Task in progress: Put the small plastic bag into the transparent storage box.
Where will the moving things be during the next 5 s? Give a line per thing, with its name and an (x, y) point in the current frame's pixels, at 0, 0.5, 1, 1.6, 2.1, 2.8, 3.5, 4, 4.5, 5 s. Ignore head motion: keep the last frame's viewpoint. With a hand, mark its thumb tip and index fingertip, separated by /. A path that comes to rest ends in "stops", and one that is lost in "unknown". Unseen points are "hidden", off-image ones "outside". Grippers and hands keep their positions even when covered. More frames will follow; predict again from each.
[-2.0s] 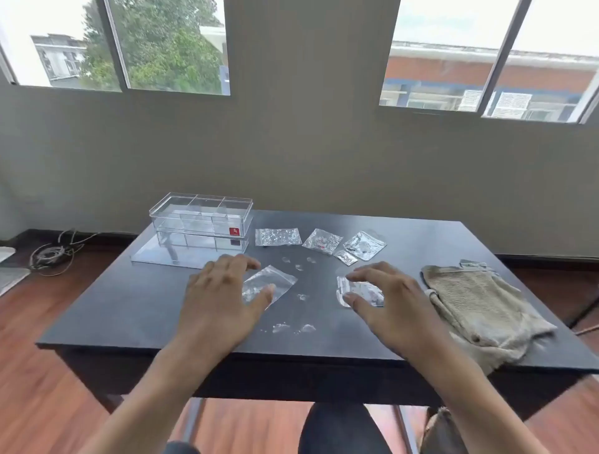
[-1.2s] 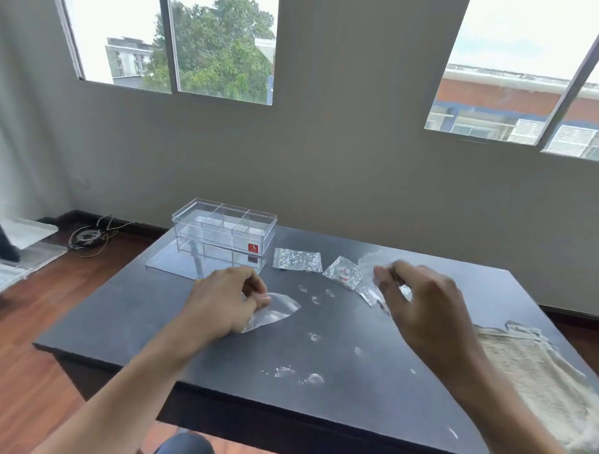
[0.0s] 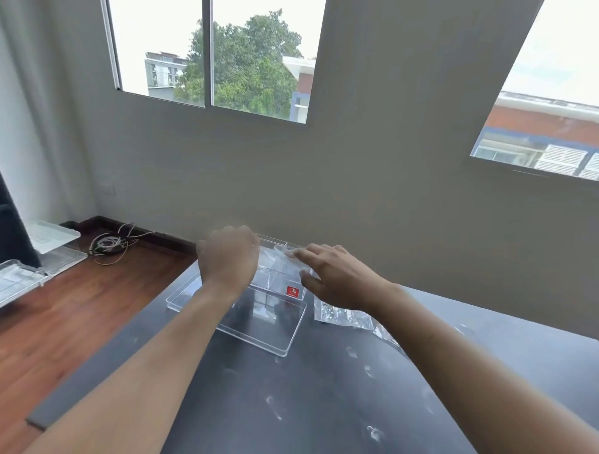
clear plastic zip bag: (269, 257) (267, 261) (271, 265) (274, 271) hidden hidden hidden hidden hidden hidden
small zip bag with silvery contents: (291, 262) (281, 266) (282, 273) (291, 276) stops
rectangular bag of glittery pieces: (339, 315) (339, 315) (339, 315) (339, 315) (339, 315) (357, 312) (256, 205) (242, 245) (247, 253) (237, 239)
small bag with reddish pieces: (401, 333) (401, 333) (401, 333) (401, 333) (401, 333) (393, 317) (344, 223) (255, 254) (257, 262) (256, 263)
left hand: (252, 242)/(253, 244) (260, 241)/(253, 253) (269, 253)/(262, 262) (270, 258)/(268, 259) (346, 296)/(343, 277) (335, 309)/(335, 315) (248, 210)/(255, 211) (205, 247)/(227, 248) (248, 241)/(249, 241) (218, 246)/(234, 254)
right hand: (301, 269)/(289, 254) (291, 270)/(289, 280) (286, 274)/(293, 284) (292, 279)/(290, 274) (400, 315)/(396, 299) (414, 328)/(417, 334) (358, 227)/(361, 230) (264, 254)/(257, 261) (264, 254)/(261, 266) (261, 254)/(261, 265)

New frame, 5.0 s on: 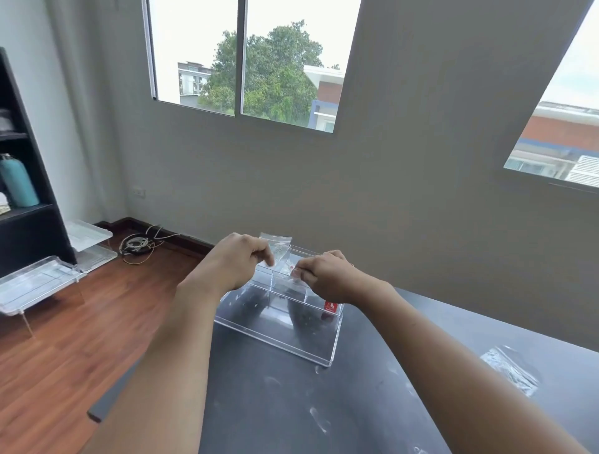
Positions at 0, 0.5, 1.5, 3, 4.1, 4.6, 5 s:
rectangular bag of glittery pieces: (276, 249) (285, 267) (282, 278) hidden hidden hidden hidden
small bag with reddish pieces: (293, 272) (294, 274) (306, 280) hidden hidden hidden hidden
tiny silvery plastic bag: (483, 395) (483, 395) (483, 395) (360, 265) (247, 262) hidden hidden
square silvery zip bag: (511, 371) (511, 371) (511, 371) (480, 305) (259, 262) (254, 263) (252, 270)
left hand: (256, 254)/(271, 263) (269, 253)/(258, 278) (444, 340)/(435, 333) (365, 260)/(373, 264) (244, 260)/(249, 251) (242, 263)/(249, 256) (229, 265)/(229, 248)
right hand: (298, 264)/(296, 275) (299, 266)/(302, 280) (530, 367)/(526, 340) (489, 309)/(484, 312) (265, 252)/(266, 259) (266, 262)/(277, 274) (267, 257)/(262, 262)

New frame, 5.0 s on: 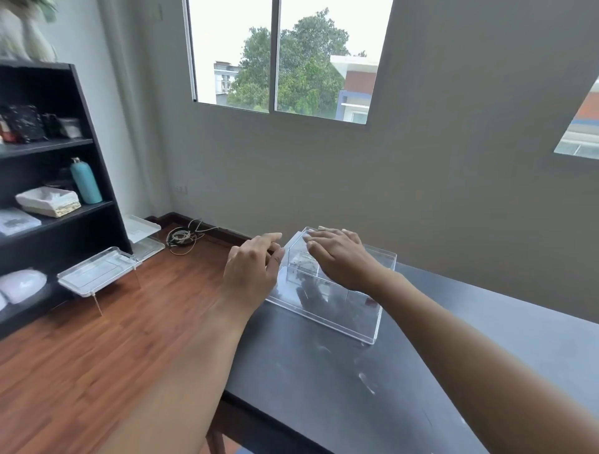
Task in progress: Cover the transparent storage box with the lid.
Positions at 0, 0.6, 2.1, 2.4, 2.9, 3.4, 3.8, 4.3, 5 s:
transparent box lid: (324, 307) (320, 310) (350, 241) (347, 232) (342, 242) (341, 246) (342, 251) stops
left hand: (280, 249)/(279, 234) (294, 313)/(287, 303) (315, 222)/(307, 242) (314, 198)/(306, 196) (315, 228)/(317, 216) (314, 231)/(320, 227) (313, 235)/(317, 229) (307, 236)/(310, 228) (306, 239)/(308, 228)
right hand: (314, 242)/(308, 248) (354, 341)/(355, 339) (408, 244)/(388, 200) (378, 273)/(389, 200) (348, 274)/(371, 226) (352, 276)/(374, 236) (350, 277)/(371, 240) (348, 278)/(368, 241) (349, 277)/(363, 244)

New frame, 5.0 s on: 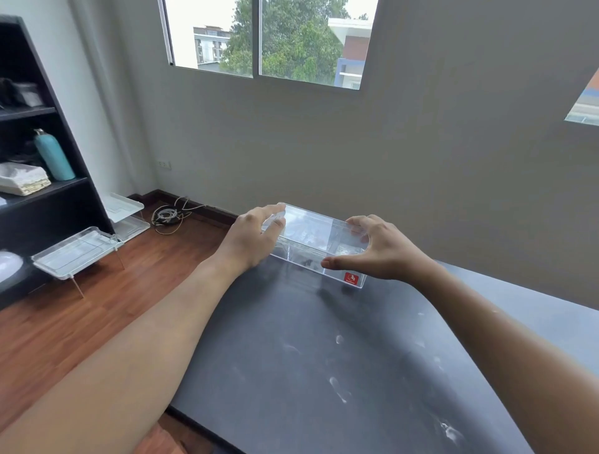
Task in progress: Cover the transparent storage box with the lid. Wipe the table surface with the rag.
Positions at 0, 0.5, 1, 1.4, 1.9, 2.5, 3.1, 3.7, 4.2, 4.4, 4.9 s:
beige rag: hidden hidden outside outside outside outside outside outside (513, 365) (518, 413) (477, 388)
left hand: (279, 219)/(283, 206) (282, 217)/(290, 207) (284, 221)/(288, 205) (317, 208)/(317, 195) (505, 251)/(492, 231) outside outside (532, 373)/(506, 349) (350, 326)/(346, 323) (326, 319)/(333, 318) (310, 315)/(319, 313)
right hand: (325, 263)/(345, 224) (325, 262)/(342, 226) (325, 264)/(351, 216) (387, 227)/(402, 211) outside outside outside outside/(542, 404) (477, 359)/(460, 315) (483, 419)/(459, 361) (436, 397)/(422, 341)

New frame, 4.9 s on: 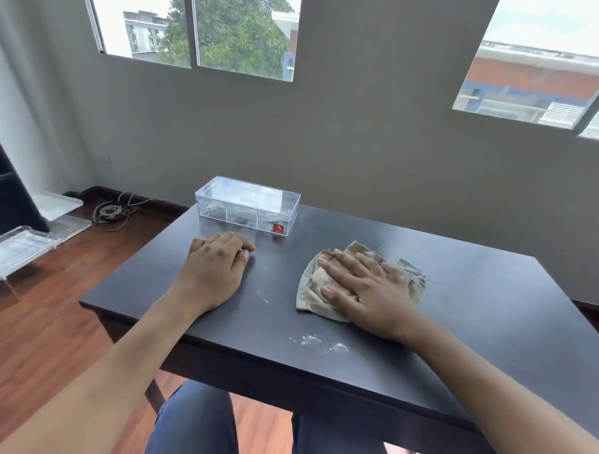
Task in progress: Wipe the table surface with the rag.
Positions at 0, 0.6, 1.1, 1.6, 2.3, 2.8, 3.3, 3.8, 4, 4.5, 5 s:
beige rag: (358, 283) (359, 292) (348, 298) (321, 300) (349, 304) (266, 288) (458, 334) (586, 385) (586, 405) (541, 365) (495, 285)
left hand: (242, 251)/(250, 250) (239, 254)/(251, 253) (235, 255)/(249, 253) (222, 259)/(240, 251) (203, 258)/(221, 249) (212, 262)/(227, 257) (339, 302)/(347, 291) (423, 318)/(426, 311) (438, 323)/(439, 316) (407, 294)/(411, 284) (381, 272)/(383, 260)
right hand: (327, 288)/(323, 258) (332, 302)/(325, 268) (315, 299)/(315, 266) (290, 298)/(292, 267) (309, 297)/(318, 267) (219, 292)/(228, 261) (414, 315)/(426, 289) (533, 351)/(543, 329) (527, 370)/(539, 342) (491, 338)/(504, 311) (459, 272)/(468, 255)

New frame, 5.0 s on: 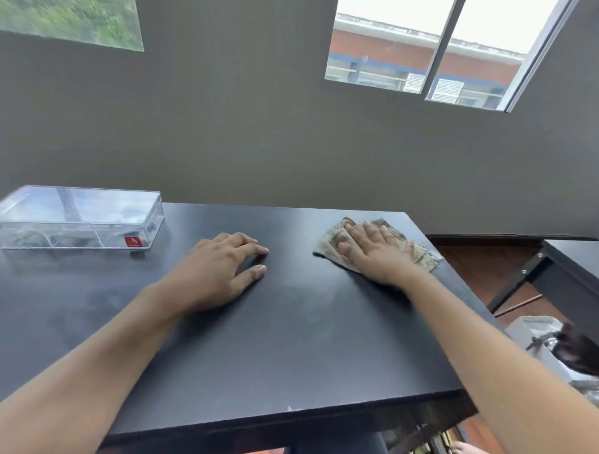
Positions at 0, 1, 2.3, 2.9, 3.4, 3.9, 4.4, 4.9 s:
beige rag: (374, 247) (331, 296) (449, 301) (406, 340) (383, 230) (348, 250) (293, 282) (245, 268)
left hand: (264, 266)/(267, 250) (265, 267)/(269, 260) (286, 291)/(296, 276) (283, 288)/(293, 273) (256, 266)/(260, 251) (237, 262)/(242, 248) (191, 289)/(201, 266) (92, 317)/(106, 287)
right hand: (342, 244)/(349, 224) (296, 306)/(293, 269) (444, 293)/(447, 273) (374, 340)/(371, 296) (357, 221)/(362, 210) (318, 246)/(323, 225) (264, 288)/(265, 254) (208, 277)/(212, 244)

